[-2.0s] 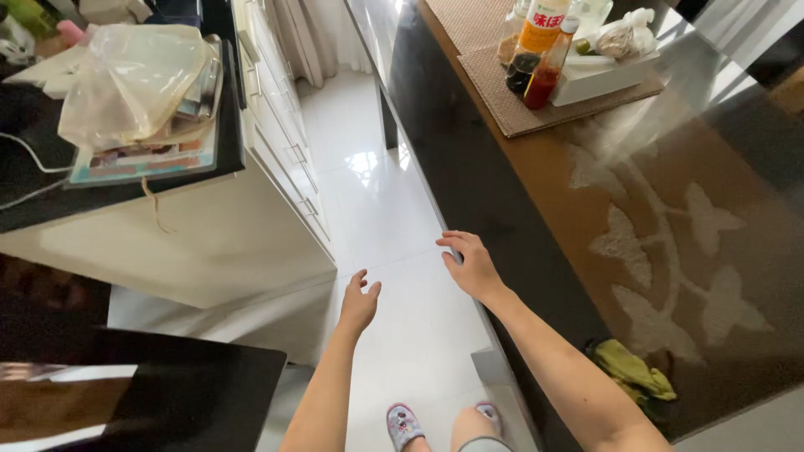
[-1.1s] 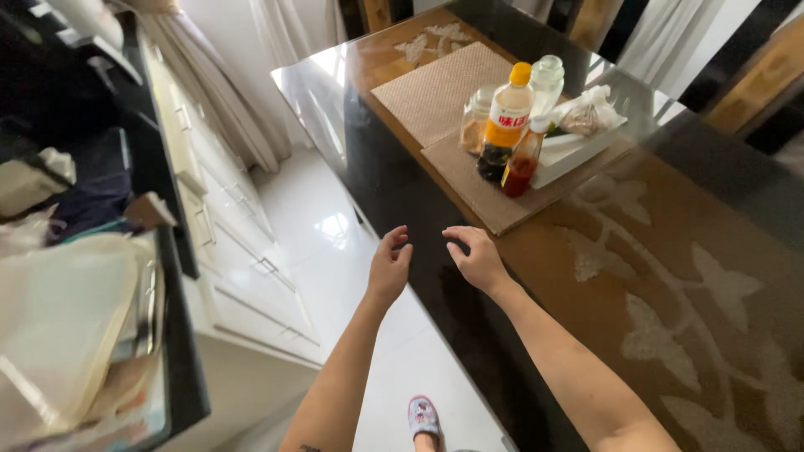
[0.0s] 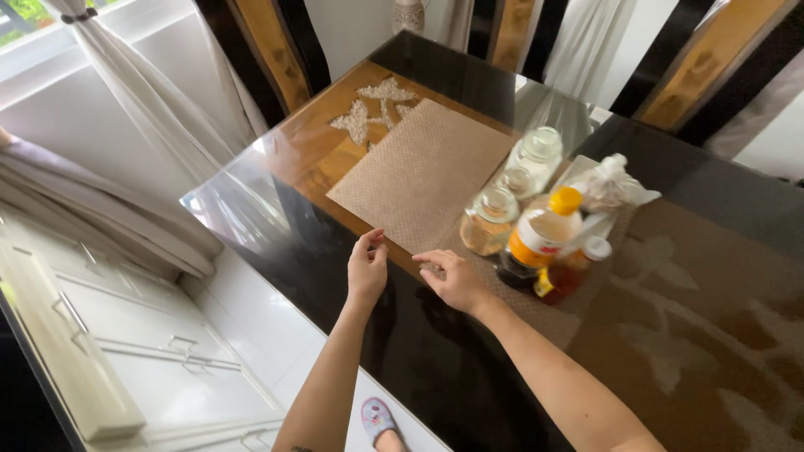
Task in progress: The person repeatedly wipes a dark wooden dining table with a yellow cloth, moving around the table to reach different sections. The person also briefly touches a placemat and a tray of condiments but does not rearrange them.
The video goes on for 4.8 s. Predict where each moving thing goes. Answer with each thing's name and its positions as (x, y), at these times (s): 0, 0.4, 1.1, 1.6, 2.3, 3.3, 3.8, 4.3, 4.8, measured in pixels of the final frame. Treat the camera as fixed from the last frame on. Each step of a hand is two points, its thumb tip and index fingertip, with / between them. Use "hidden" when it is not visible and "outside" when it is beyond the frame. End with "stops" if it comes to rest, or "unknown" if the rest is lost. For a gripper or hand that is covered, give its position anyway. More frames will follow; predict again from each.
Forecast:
glass-topped wooden dining table: (553, 264) (553, 264) (553, 264) (553, 264) (553, 264) (553, 264) (356, 122) (363, 122) (369, 124)
left hand: (383, 244)/(381, 232) (307, 203)/(308, 192) (268, 185)/(272, 173) (254, 143)/(259, 136) (238, 119)/(244, 114) (258, 116)/(262, 111) (272, 121)/(283, 126) (277, 119)/(286, 129) (279, 120)/(289, 127)
right hand: (422, 273)/(415, 258) (346, 209)/(343, 199) (323, 178)/(322, 170) (309, 143)/(308, 135) (281, 116)/(281, 110) (254, 98)/(259, 102) (256, 105)/(271, 115) (265, 107)/(277, 118) (267, 109)/(279, 120)

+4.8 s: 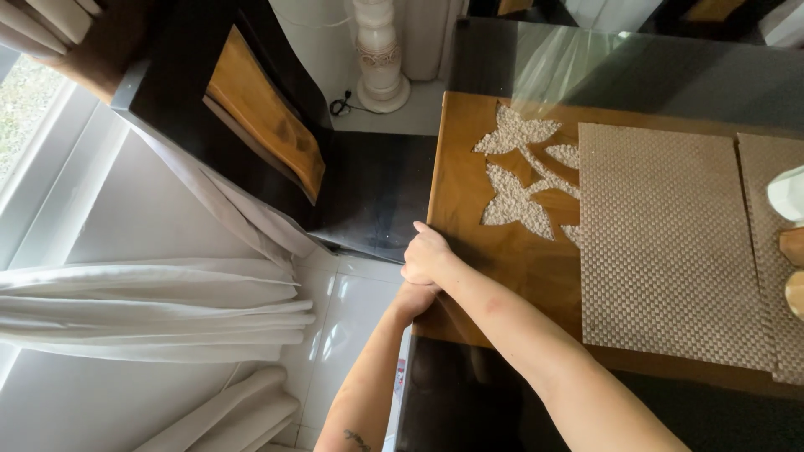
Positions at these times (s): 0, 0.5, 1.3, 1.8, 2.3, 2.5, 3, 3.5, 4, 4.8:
glass-topped wooden dining table: (634, 245) (639, 246) (646, 244) (651, 243) (668, 229) (623, 147) stops
left hand: (447, 279)/(443, 271) (449, 276)/(443, 269) (450, 268)/(431, 261) (425, 254)/(413, 265) (422, 253)/(415, 270) (430, 257)/(422, 271) (499, 285)/(488, 260) outside outside outside
right hand: (409, 267)/(424, 267) (408, 264)/(427, 266) (411, 250)/(415, 249) (433, 232)/(433, 203) (453, 243)/(451, 220) (474, 258)/(470, 236) (619, 316)/(610, 299) outside outside outside

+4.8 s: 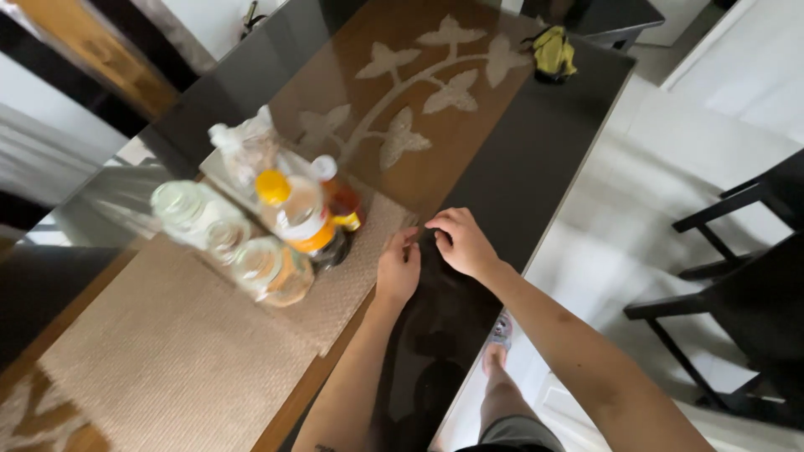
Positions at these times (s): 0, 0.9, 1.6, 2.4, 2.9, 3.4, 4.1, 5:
left hand: (414, 245)/(413, 230) (550, 137)/(551, 128) (594, 110)/(597, 107) (664, 45)/(667, 43) outside outside outside outside
right hand: (439, 235)/(429, 226) (580, 134)/(571, 131) (649, 102)/(636, 99) (730, 47)/(717, 47) outside outside outside outside

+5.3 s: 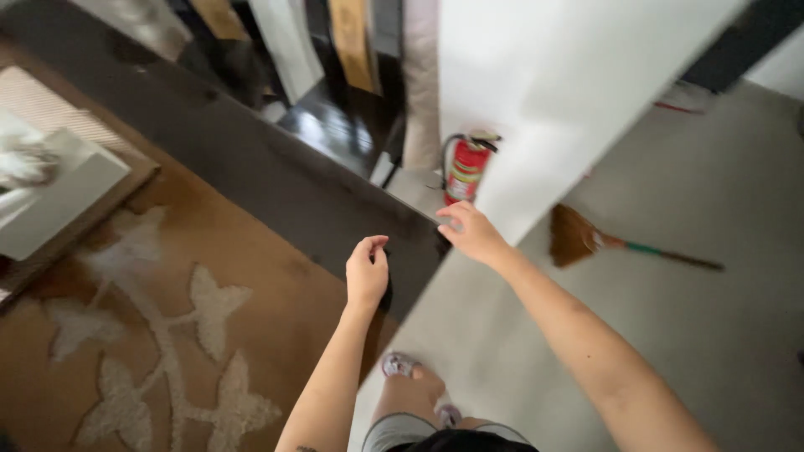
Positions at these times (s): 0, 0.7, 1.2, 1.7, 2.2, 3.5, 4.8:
glass-topped wooden dining table: (163, 264) (163, 264) (163, 264) (109, 208) (97, 210) (91, 200) (118, 196)
left hand: (380, 245)/(383, 238) (282, 203)/(286, 199) (289, 177)/(291, 172) (292, 167)/(294, 159) (293, 161)/(282, 148) (295, 162)/(276, 147) (296, 158)/(270, 148)
right hand: (442, 231)/(440, 215) (316, 176)/(317, 153) (303, 155)/(312, 141) (302, 133)/(321, 122) (303, 128)/(323, 140) (294, 125)/(309, 132) (290, 130)/(290, 110)

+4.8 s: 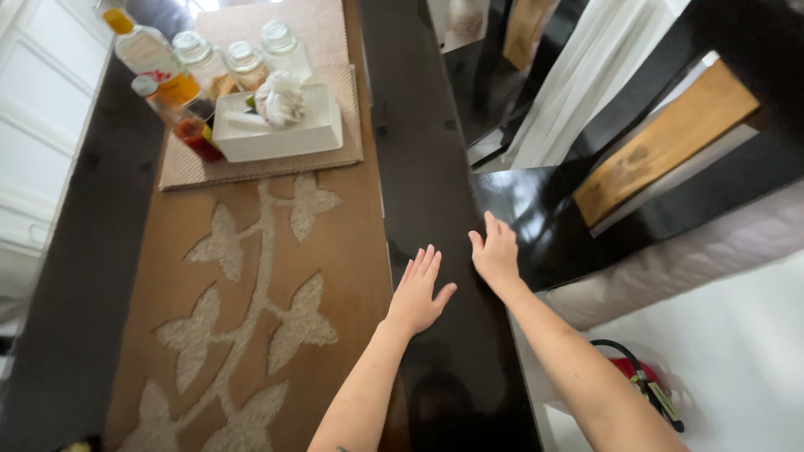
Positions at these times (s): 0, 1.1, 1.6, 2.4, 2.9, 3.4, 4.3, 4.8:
left hand: (453, 287)/(436, 251) (294, 334)/(279, 306) (155, 378)/(146, 353) (23, 368)/(26, 348) outside outside outside (1, 89)/(36, 95)
right hand: (472, 234)/(489, 213) (341, 275)/(338, 253) (217, 320)/(212, 299) (84, 306)/(80, 290) outside outside (45, 184)/(49, 172) (77, 125)/(83, 115)

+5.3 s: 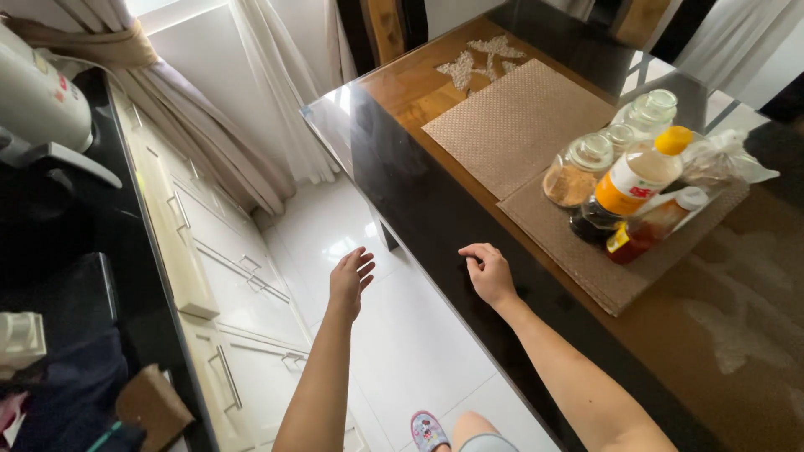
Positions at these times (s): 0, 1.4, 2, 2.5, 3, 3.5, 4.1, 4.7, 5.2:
glass-topped wooden dining table: (616, 239) (616, 239) (616, 239) (616, 239) (616, 239) (473, 48) (481, 48) stops
left hand: (356, 252)/(365, 249) (362, 88)/(365, 87) (342, 39)/(345, 37) (350, 32)/(354, 32) (377, 42)/(374, 42) (391, 29)/(391, 49) (393, 28)/(393, 50) stops
right hand: (469, 256)/(461, 252) (415, 87)/(411, 86) (397, 46)/(393, 43) (395, 32)/(391, 29) (394, 27)/(396, 25) (391, 21)/(400, 14) (395, 25)/(403, 16) (397, 18)/(402, 21) (399, 18)/(404, 21)

